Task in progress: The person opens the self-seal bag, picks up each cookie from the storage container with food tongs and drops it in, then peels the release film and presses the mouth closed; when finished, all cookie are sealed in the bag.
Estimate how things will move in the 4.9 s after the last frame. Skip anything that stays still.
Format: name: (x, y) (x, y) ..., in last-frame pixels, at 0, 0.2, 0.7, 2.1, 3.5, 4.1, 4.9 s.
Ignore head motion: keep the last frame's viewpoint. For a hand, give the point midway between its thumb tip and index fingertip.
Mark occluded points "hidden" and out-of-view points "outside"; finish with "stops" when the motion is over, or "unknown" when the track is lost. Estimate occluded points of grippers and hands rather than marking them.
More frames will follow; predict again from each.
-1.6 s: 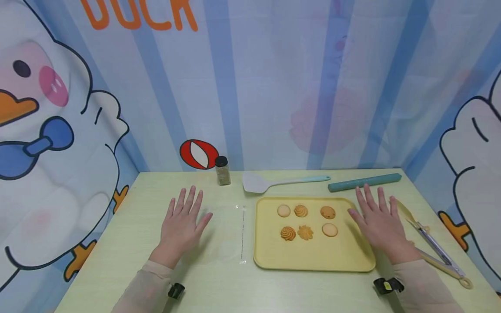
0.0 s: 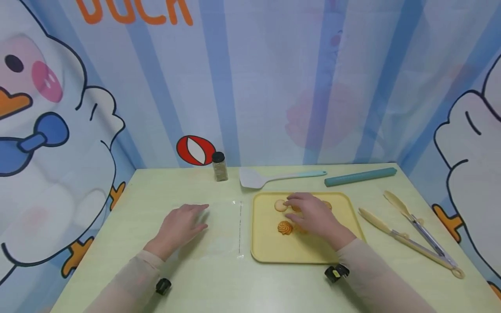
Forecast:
left hand: (211, 212) (211, 217) (211, 222) (212, 219) (205, 213) (203, 203) (205, 212)
right hand: (282, 206) (268, 208) (244, 215) (238, 220) (238, 222) (238, 222) (266, 212)

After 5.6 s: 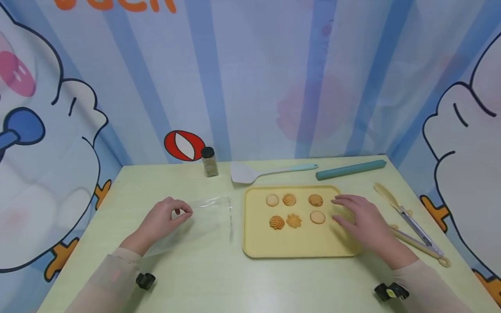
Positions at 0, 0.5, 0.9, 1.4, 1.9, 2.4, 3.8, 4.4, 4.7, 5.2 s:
yellow food tongs: (406, 228) (406, 228) (400, 226) (401, 226) (398, 220) (375, 211) (314, 219) (315, 220) (316, 217) (306, 213)
right hand: (325, 205) (375, 201) (389, 210) (388, 218) (383, 214) (363, 206) (306, 215) (307, 216) (309, 215) (300, 211)

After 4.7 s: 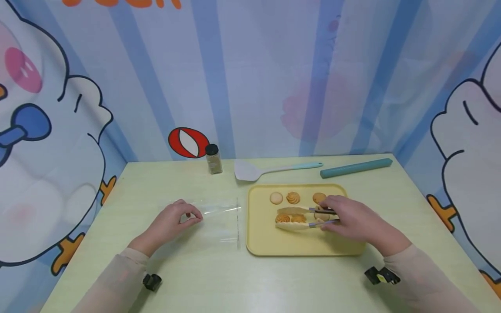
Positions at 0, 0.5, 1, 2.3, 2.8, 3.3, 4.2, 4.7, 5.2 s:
yellow food tongs: (323, 217) (313, 214) (280, 214) (243, 217) (279, 215) (320, 214) (342, 220) (342, 221) (325, 218)
dark swirl cookie: (283, 219) (272, 215) (241, 217) (199, 227) stops
flower-shaped cookie: (298, 219) (298, 219) (298, 219) (298, 219) (298, 219) (298, 219) (298, 219) (298, 220) (281, 217)
right hand: (314, 213) (305, 210) (275, 210) (240, 212) (273, 210) (312, 210) (333, 216) (333, 216) (318, 214)

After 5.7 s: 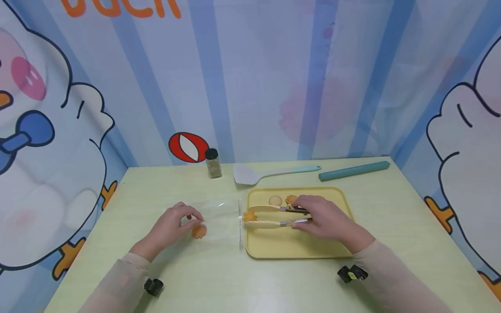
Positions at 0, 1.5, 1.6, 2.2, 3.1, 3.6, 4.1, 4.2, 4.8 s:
yellow food tongs: (292, 217) (253, 215) (257, 216) (292, 217) (356, 220) (365, 228) (365, 227) (364, 227) (359, 228)
flower-shaped cookie: (250, 217) (211, 221) stops
right hand: (287, 213) (250, 211) (253, 211) (287, 213) (346, 217) (355, 223) (356, 224) (356, 225) (350, 224)

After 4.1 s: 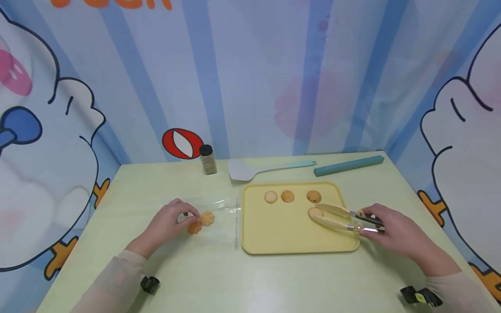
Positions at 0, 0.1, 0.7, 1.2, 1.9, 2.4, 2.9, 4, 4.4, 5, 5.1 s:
yellow food tongs: (359, 222) (359, 222) (353, 223) (342, 219) (292, 213) (263, 216) (252, 216) (290, 215) (313, 208) (308, 194) (307, 193)
pale round cookie: (315, 213) (315, 214) (309, 214) (297, 212) (249, 214) (220, 221) (211, 223) (204, 226) stops
right hand: (350, 219) (350, 220) (345, 219) (334, 215) (287, 210) (259, 212) (248, 212) (284, 212) (305, 204) (299, 191) (298, 190)

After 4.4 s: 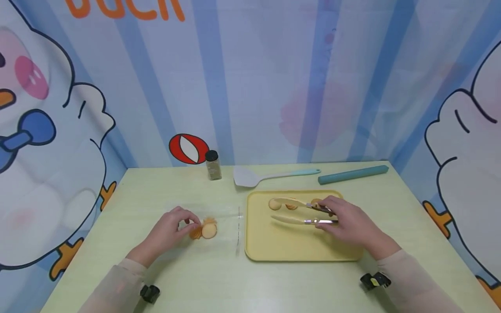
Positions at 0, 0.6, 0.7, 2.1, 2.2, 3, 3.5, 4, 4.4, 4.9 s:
yellow food tongs: (318, 215) (312, 201) (311, 200) (302, 209) (300, 211) (265, 220) (250, 218) (250, 219) (269, 216) (300, 216)
pale round cookie: (275, 203) (275, 203) (275, 203) (265, 213) (262, 215) (227, 226) (214, 222) stops
right hand: (309, 211) (304, 197) (302, 197) (295, 206) (293, 208) (260, 216) (248, 214) (248, 215) (265, 212) (292, 212)

